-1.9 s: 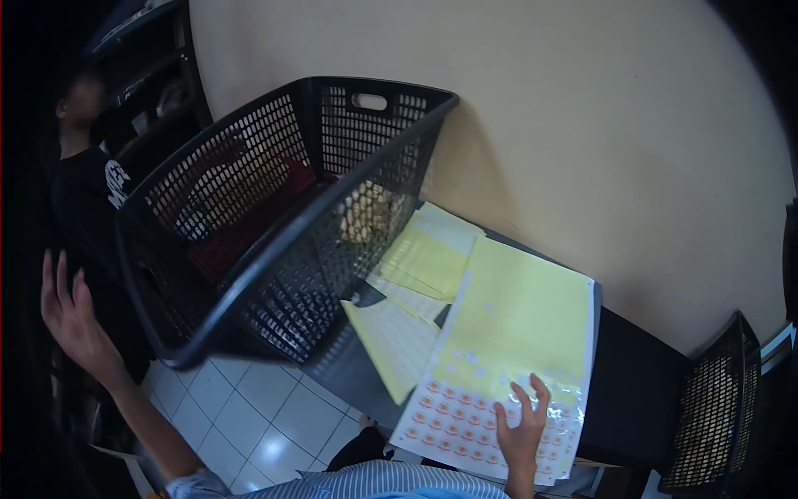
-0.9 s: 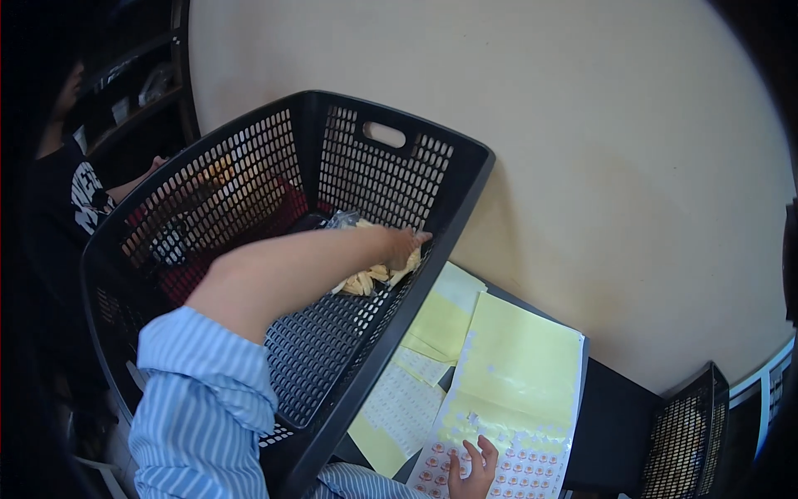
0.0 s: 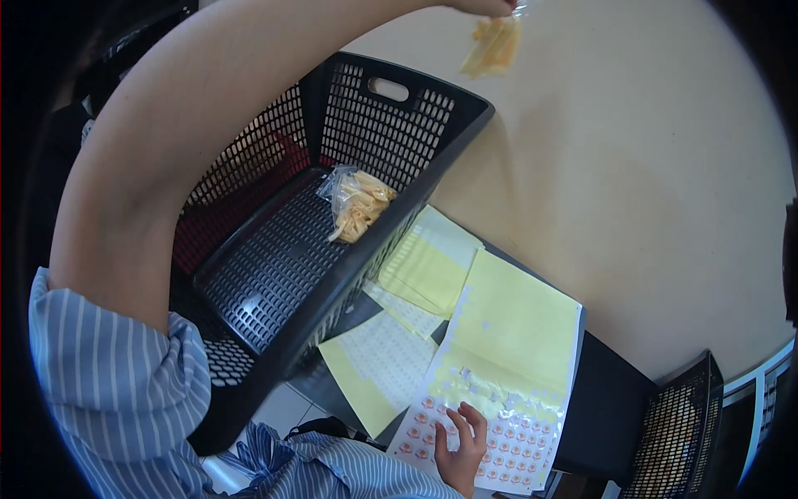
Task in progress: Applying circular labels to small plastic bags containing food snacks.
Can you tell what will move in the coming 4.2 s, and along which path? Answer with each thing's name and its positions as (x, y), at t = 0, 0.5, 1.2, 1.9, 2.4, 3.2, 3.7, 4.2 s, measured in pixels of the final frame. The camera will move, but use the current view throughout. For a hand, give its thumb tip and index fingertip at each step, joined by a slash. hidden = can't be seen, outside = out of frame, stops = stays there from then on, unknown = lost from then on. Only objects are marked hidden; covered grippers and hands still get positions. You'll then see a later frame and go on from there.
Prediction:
clear zip bag of yellow snack sticks: (495, 42) (641, 252) (506, 414) (474, 431) (492, 433) (523, 453) (503, 435) (416, 429)
left hand: (499, 7)/(500, 3) (650, 237)/(652, 161) (505, 392)/(516, 375) (485, 430)/(494, 396) (505, 427)/(510, 372) (528, 420)/(527, 356) (390, 376)/(357, 317) (368, 423)/(366, 347)
right hand: (441, 426)/(450, 414) (546, 462)/(565, 463) outside (492, 431)/(502, 426) (511, 428)/(519, 426) (568, 435)/(555, 430) (565, 427)/(550, 418) (473, 423)/(457, 412)

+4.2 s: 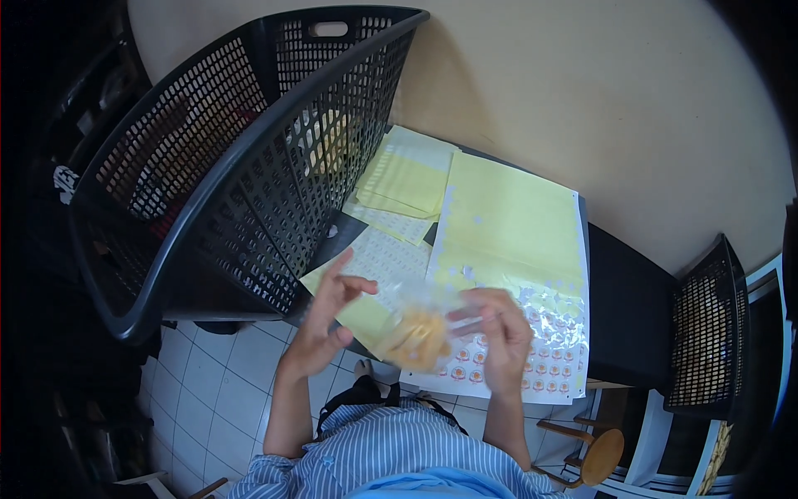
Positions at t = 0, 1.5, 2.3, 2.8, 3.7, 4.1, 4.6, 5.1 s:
clear zip bag of yellow snack sticks: (420, 329) (355, 403) (357, 398) (333, 397) (370, 374) (425, 305) (452, 305) (456, 293)
small yellow sheet of white labels: (374, 274) (366, 310) (361, 313) (359, 297) stops
small white rectangular label: hidden hidden hidden (361, 321) (424, 306) (494, 308) (494, 309) (439, 287)
left hand: (363, 329)/(350, 252) (353, 361)/(350, 347) (350, 359)/(352, 346) (309, 365)/(293, 347) (347, 360)/(337, 323) (410, 275)/(408, 247) (443, 294)/(438, 266) (438, 290)/(452, 267)
right hand: (483, 309)/(462, 300) (360, 362)/(360, 337) (368, 349)/(365, 341) (367, 321)/(365, 315) (431, 314)/(428, 305) (492, 314)/(497, 297) (497, 313)/(496, 306) (444, 290)/(448, 285)

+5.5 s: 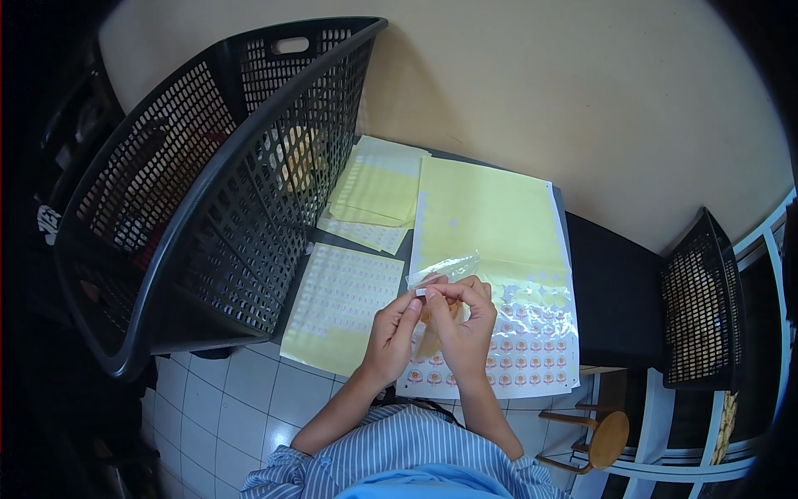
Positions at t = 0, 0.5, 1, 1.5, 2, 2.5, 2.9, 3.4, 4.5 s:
clear zip bag of yellow snack sticks: (436, 297) (439, 301) (453, 315) (428, 323) (444, 334) (447, 330) (449, 329) (403, 318) (406, 325)
small white rectangular label: (421, 292) (419, 296) (425, 300) (396, 297) hidden hidden hidden hidden hidden
left hand: (416, 302)/(434, 279) (417, 301)/(433, 277) (422, 306)/(439, 283) (379, 294)/(406, 288) (416, 308)/(428, 299) (432, 296)/(453, 303) (435, 295)/(455, 304) (405, 296)/(373, 271) (499, 341)/(491, 299)
right hand: (426, 294)/(429, 290) (424, 299)/(428, 293) (435, 300)/(462, 275) (422, 326)/(470, 290) (464, 341)/(467, 322) (510, 313)/(502, 303) (505, 317)/(500, 291) (547, 329)/(574, 308) (560, 319)/(561, 308)

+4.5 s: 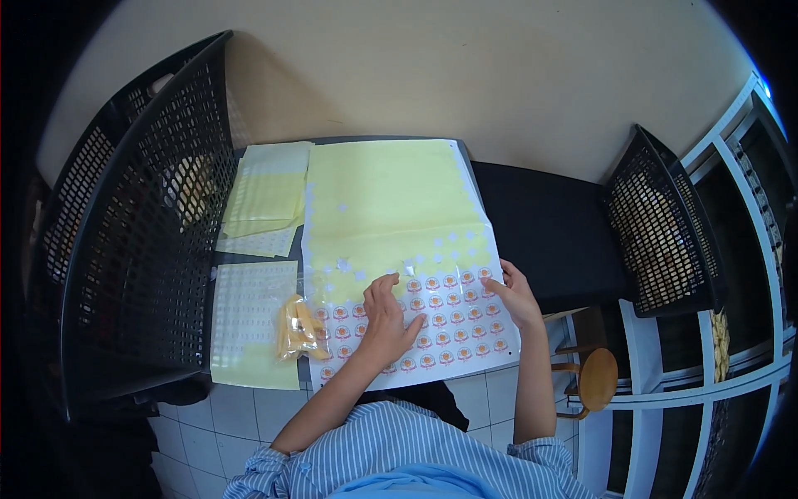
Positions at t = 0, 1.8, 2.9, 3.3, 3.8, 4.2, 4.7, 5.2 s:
round sticker with orange logo: (414, 286) (412, 279) (406, 280) (407, 282) (410, 284) (424, 270) (438, 256) (412, 284)
left hand: (421, 317)/(397, 276) (415, 286)/(405, 274) (403, 293)/(395, 276) (403, 299)/(397, 280) (406, 299)/(396, 268) (408, 299)/(391, 261) (272, 341)/(231, 327) (292, 337)/(269, 323)

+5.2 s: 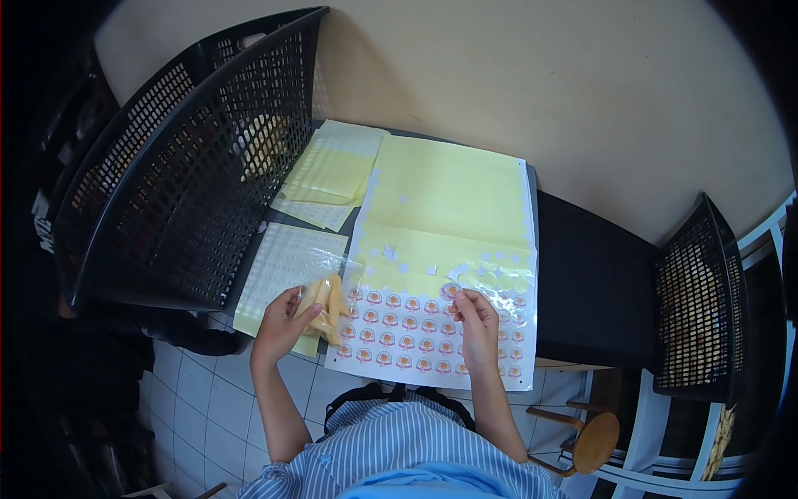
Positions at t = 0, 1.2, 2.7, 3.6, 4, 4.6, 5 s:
clear zip bag of yellow snack sticks: (325, 302) (411, 286) (408, 301) (415, 297) (428, 295) (448, 297) (458, 308)
small white rectangular label: hidden (374, 332) (390, 361) (390, 349) (374, 307) hidden hidden
round sticker with orange logo: (450, 292) (433, 292) (424, 305) (434, 298) (438, 299) (455, 308) (464, 319)
left hand: (319, 308)/(302, 288) (425, 314)/(395, 270) (426, 312)/(404, 274) (423, 313)/(391, 271) (415, 311)/(425, 281) (437, 314)/(440, 290) (448, 317)/(448, 291)
right hand: (457, 294)/(450, 293) (437, 296)/(430, 307) (419, 308)/(419, 319) (428, 308)/(434, 309) (454, 321)/(462, 307) (438, 345)/(447, 320) (453, 350)/(467, 315)

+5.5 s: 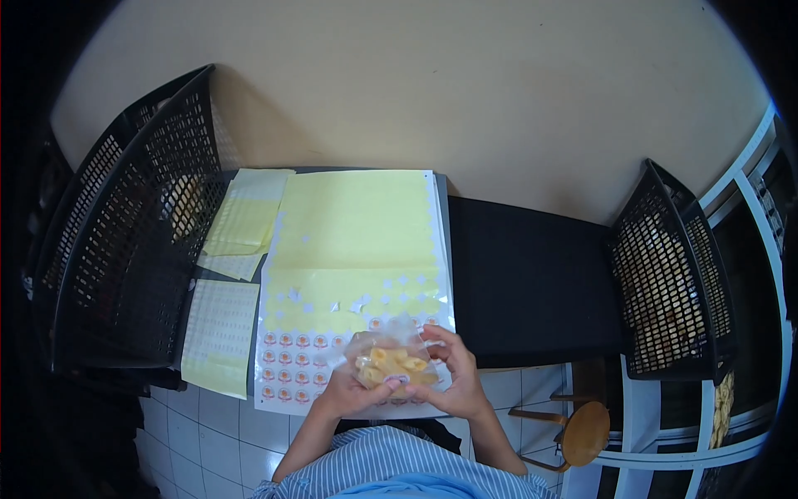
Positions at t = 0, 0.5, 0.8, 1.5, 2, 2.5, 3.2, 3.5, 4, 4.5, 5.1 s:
clear zip bag of yellow snack sticks: (394, 359) (491, 194) (477, 186) stops
clear zip bag of yellow snack sticks: hidden hidden hidden hidden hidden hidden (194, 209) (200, 213) (134, 182) (163, 40) (296, 42)
round sticker with orange logo: (395, 379) (492, 204) (479, 194) (480, 194) hidden hidden hidden hidden hidden hidden hidden
left hand: (397, 382)/(385, 343) (252, 375)/(213, 364) (225, 415)/(203, 418) (230, 405)/(203, 409) unknown
right hand: (405, 385)/(416, 336) (490, 205)/(495, 197) (477, 196)/(481, 189) (496, 219)/(506, 207) (395, 334)/(387, 310) (247, 373)/(236, 344) (236, 348)/(232, 317) (239, 332)/(236, 302) (237, 334)/(233, 306) (235, 322)/(230, 296) (308, 308)/(320, 276)

